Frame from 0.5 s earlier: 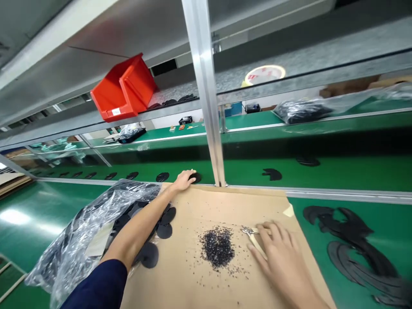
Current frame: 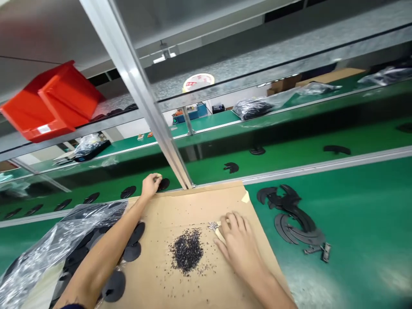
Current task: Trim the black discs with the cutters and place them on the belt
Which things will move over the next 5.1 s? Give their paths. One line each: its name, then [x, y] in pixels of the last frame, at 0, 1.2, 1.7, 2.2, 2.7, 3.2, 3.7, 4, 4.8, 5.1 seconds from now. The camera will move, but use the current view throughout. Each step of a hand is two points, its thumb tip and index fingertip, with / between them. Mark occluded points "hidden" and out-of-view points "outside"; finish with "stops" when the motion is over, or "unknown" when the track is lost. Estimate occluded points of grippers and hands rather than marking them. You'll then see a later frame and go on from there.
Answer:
stack of black discs: hidden [205, 229] [207, 232] [186, 251] [185, 259] [186, 258] [186, 255] [179, 263] [174, 272] [167, 264]
yellow-handled cutters: [219, 230] [212, 223] stops
right hand: [217, 233]/[220, 219] [206, 232]/[200, 219] [196, 231]/[198, 225] [180, 254]/[180, 252] [177, 259]/[179, 259] [179, 259]/[180, 256] [181, 257]/[182, 255] [186, 261]/[179, 261] [180, 267]/[170, 272] [189, 256]/[184, 237]

